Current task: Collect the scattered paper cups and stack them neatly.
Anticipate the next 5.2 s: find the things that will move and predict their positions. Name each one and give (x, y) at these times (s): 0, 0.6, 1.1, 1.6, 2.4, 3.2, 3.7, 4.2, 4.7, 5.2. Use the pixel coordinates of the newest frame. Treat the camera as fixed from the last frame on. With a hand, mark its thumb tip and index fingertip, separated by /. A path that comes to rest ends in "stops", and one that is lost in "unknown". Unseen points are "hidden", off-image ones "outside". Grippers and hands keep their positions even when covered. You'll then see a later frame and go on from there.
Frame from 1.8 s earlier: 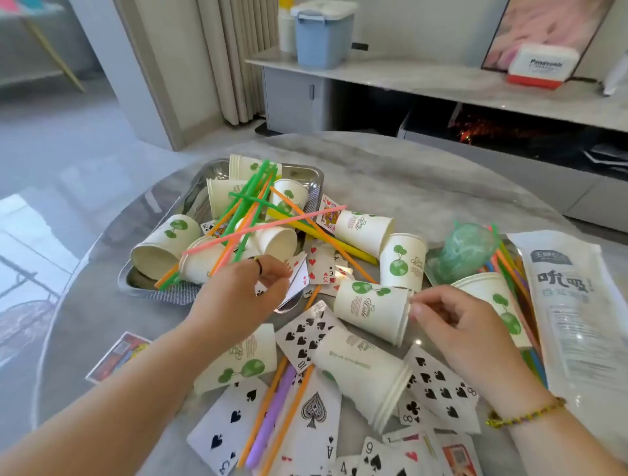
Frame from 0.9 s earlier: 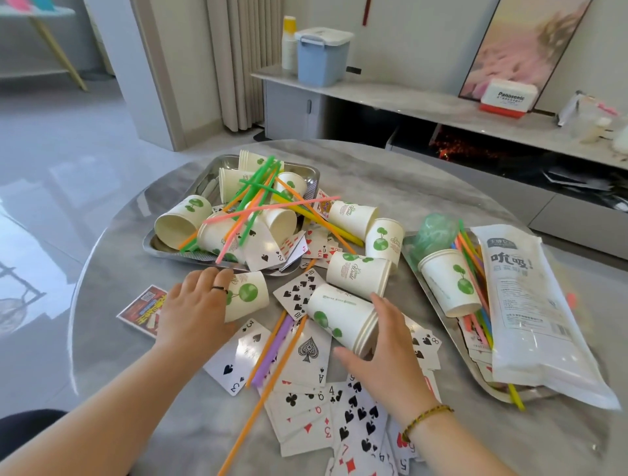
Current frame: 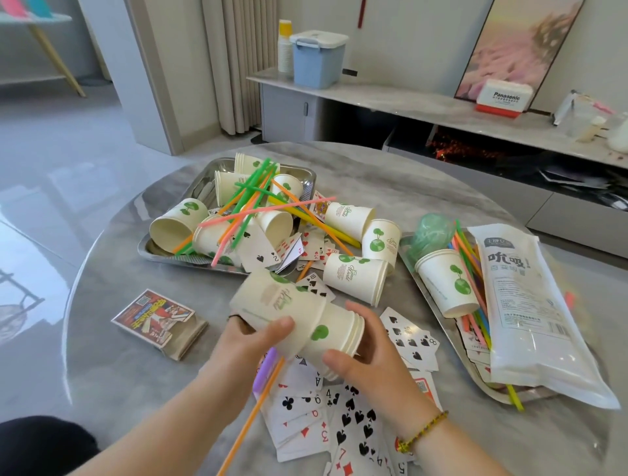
stack of white paper cups: (332, 336) (319, 337) (321, 357) (324, 352) (312, 325) (308, 318) (295, 300) (311, 328) (364, 298) (349, 296)
white paper cup with green print: (275, 308) (292, 308) (325, 335) (330, 332) hidden hidden hidden hidden hidden hidden
white paper cup with green print: (354, 277) (354, 277) (350, 274) (374, 285) (352, 302) (330, 303) (318, 286) hidden hidden hidden
white paper cup with green print: (447, 283) (447, 283) (447, 283) (447, 283) (447, 283) (444, 277) (398, 280) (346, 314) (386, 284) (360, 276)
left hand: (291, 325)/(292, 303) (327, 339)/(306, 305) (333, 373)/(321, 307) (331, 374)/(321, 315) (326, 362)/(307, 296) (315, 352)/(305, 303) (308, 335)/(288, 280) (319, 364)/(306, 293) (320, 356)/(314, 292) (314, 352)/(308, 302)
right hand: (322, 369)/(335, 306) (337, 368)/(338, 295) (348, 289)/(359, 243) (373, 303)/(385, 257) (317, 333)/(344, 291) (437, 303)/(478, 271) (410, 296)/(414, 267) (349, 304)/(355, 272) (378, 281)/(407, 253) (348, 256)/(358, 236)

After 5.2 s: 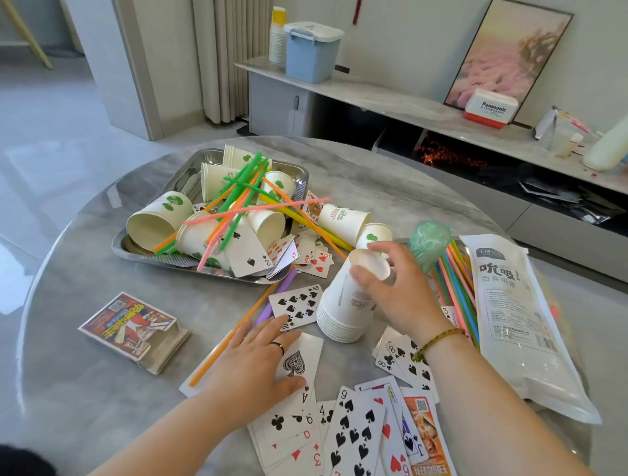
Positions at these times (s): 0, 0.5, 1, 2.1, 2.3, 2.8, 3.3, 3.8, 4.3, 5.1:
stack of white paper cups: (347, 306) (343, 302) (343, 302) (342, 290) (343, 289) (346, 313) (345, 320) (343, 308) (245, 252) (47, 197)
white paper cup with green print: (374, 237) (374, 240) (403, 236) (348, 277) (349, 275) (350, 297) hidden hidden hidden hidden
white paper cup with green print: (343, 223) (343, 223) (343, 223) (340, 219) (352, 227) (372, 238) (354, 280) (359, 277) (277, 219) (49, 166)
left hand: (307, 365)/(302, 310) (303, 393)/(295, 339) (302, 319)/(302, 277) (352, 323)/(341, 270) (353, 321)/(344, 270) (357, 336)/(342, 289) (337, 347)/(330, 276) (335, 340)/(333, 271) (259, 298)/(240, 225) (72, 213)/(25, 196)
right hand: (349, 266)/(359, 244) (360, 257)/(387, 240) (407, 211)/(415, 200) (342, 233)/(349, 206) (354, 241)/(367, 212) (357, 261)/(388, 215) (333, 314)/(382, 238) (327, 316)/(356, 263) (245, 264)/(253, 235) (139, 196)/(182, 176)

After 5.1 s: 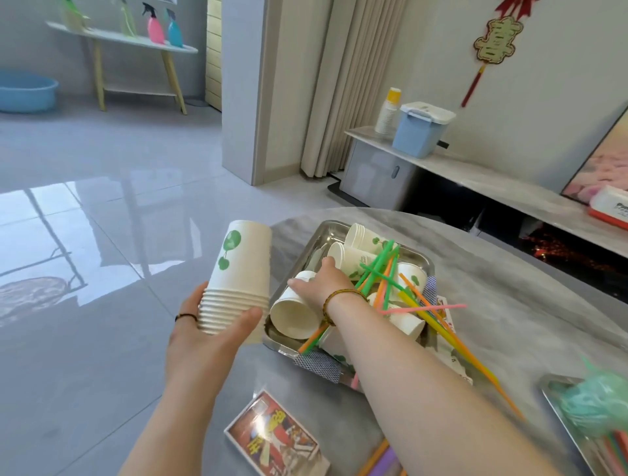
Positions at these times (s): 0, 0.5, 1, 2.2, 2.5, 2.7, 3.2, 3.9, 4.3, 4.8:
stack of white paper cups: (235, 287) (245, 289) (290, 313) (288, 315) (293, 314) (298, 316) (363, 378) (372, 377) (294, 305) (313, 313)
white paper cup with green print: (243, 255) (254, 254) (308, 287) hidden hidden hidden hidden hidden hidden hidden
white paper cup with green print: (297, 305) (308, 295) (338, 245) (304, 274) (310, 273) (315, 274) (398, 343) hidden hidden hidden
white paper cup with green print: (361, 347) (361, 347) (361, 347) (361, 349) (389, 357) (417, 384) (508, 347) (407, 334) (307, 253) (330, 264)
white paper cup with green print: (404, 322) (404, 322) (404, 322) (404, 322) (404, 322) (404, 322) hidden hidden (387, 313) (387, 311)
left hand: (252, 305)/(212, 277) (258, 305)/(222, 276) (303, 341)/(277, 298) (300, 325)/(272, 296) (303, 326)/(274, 296) (307, 327)/(280, 298) (375, 415)/(351, 346) (385, 425)/(364, 353) (319, 336)/(285, 293) (336, 348)/(298, 293)
right hand: (288, 278)/(322, 257) (297, 274)/(334, 246) (343, 228)/(352, 223) (355, 365)/(373, 328) (383, 363)/(395, 330) (411, 373)/(418, 328) (505, 329)/(507, 317) (407, 296)/(389, 279) (384, 333)/(404, 299) (384, 324)/(409, 296)

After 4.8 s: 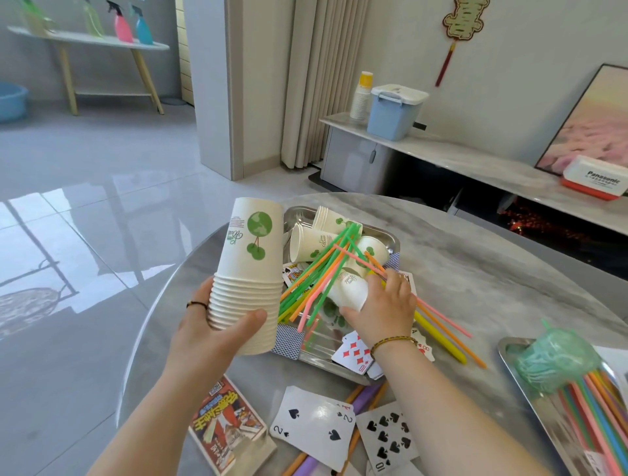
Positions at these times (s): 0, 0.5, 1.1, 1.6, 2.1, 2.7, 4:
stack of white paper cups: (247, 290) (261, 297) (322, 344) (296, 316) (266, 292) stops
white paper cup with green print: (253, 238) (272, 248) (352, 307) hidden hidden hidden hidden
white paper cup with green print: (348, 290) (377, 292) (390, 241) (318, 261) (277, 241) (275, 249) (283, 242)
white paper cup with green print: (371, 253) (371, 253) (371, 253) (371, 253) (371, 253) (353, 258) (403, 241)
left hand: (264, 320)/(238, 272) (276, 319)/(246, 279) (328, 393)/(312, 318) (307, 352)/(283, 298) (278, 323)/(253, 281) stops
right hand: (343, 302)/(367, 273) (370, 305)/(388, 273) (378, 259)/(371, 246) (335, 271)/(322, 275) (397, 268)/(384, 263) (361, 269)/(348, 241) (404, 232)/(406, 236)

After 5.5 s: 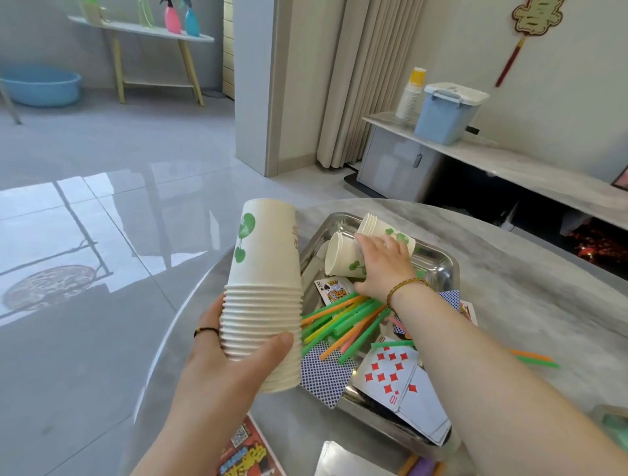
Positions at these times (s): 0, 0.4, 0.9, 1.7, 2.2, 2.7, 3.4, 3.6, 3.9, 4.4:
stack of white paper cups: (262, 306) (267, 307) (311, 325) (264, 292) (267, 292) (298, 325) outside outside outside outside
white paper cup with green print: (265, 241) (272, 243) (339, 276) hidden hidden hidden hidden hidden hidden hidden
white paper cup with green print: (348, 256) (355, 250) (398, 244) (280, 229) (283, 233) (333, 244) outside hidden hidden hidden
short stack of white paper cups: (388, 235) (388, 235) (384, 236) (380, 237) (375, 244) (439, 235) outside (612, 418) (583, 426) outside
left hand: (285, 338)/(242, 284) (286, 337)/(240, 297) (316, 367)/(282, 318) (284, 325)/(244, 286) (286, 353)/(253, 291) (316, 384)/(278, 305) outside/(380, 427) outside/(412, 458) outside outside
right hand: (349, 279)/(353, 232) (348, 274)/(367, 244) (411, 219)/(403, 221) (380, 248)/(398, 221) (376, 269)/(391, 243) (435, 252)/(430, 248) outside outside (606, 410)/(571, 319) outside

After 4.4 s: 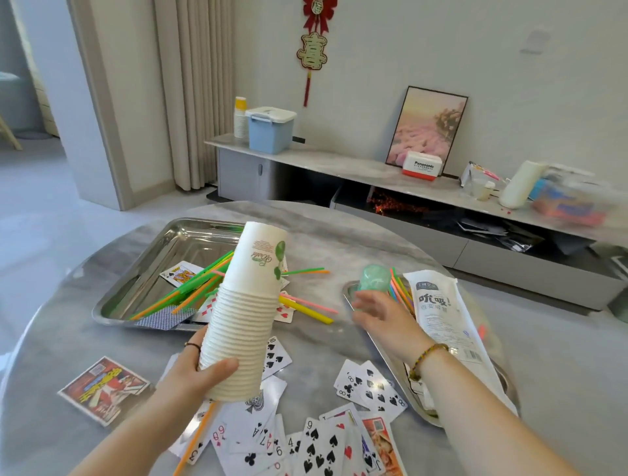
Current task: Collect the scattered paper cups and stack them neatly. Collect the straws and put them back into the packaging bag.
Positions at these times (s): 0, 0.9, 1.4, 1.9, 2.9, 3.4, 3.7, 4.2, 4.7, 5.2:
stack of white paper cups: (243, 316) (342, 256) (390, 279) (399, 282) (384, 254) (384, 256) stops
short stack of white paper cups: (257, 265) (338, 226) (391, 251) (407, 260) (393, 234) (393, 238) stops
white plastic straw packaging bag: (453, 329) (462, 314) (467, 317) (475, 318) (428, 314) (438, 318) (449, 318) (466, 314) (473, 316) (470, 334)
steel tray: (427, 353) (427, 353) (427, 353) (425, 361) (398, 318) (410, 313) stops
left hand: (252, 372)/(237, 329) (352, 284)/(329, 267) (397, 317)/(371, 288) (403, 323)/(376, 289) (380, 286)/(365, 258) (376, 290)/(359, 256) (371, 284)/(350, 254) (409, 308)/(400, 307) (434, 323)/(439, 316) (415, 348)/(419, 336)
right hand: (348, 311)/(348, 292) (407, 342)/(406, 325) (412, 346)/(410, 328) (409, 352)/(414, 328) (439, 340)/(450, 328) (457, 346)/(460, 334) (467, 341)/(468, 330) (475, 328)/(473, 314) (475, 341)/(479, 335) (479, 334)/(480, 335)

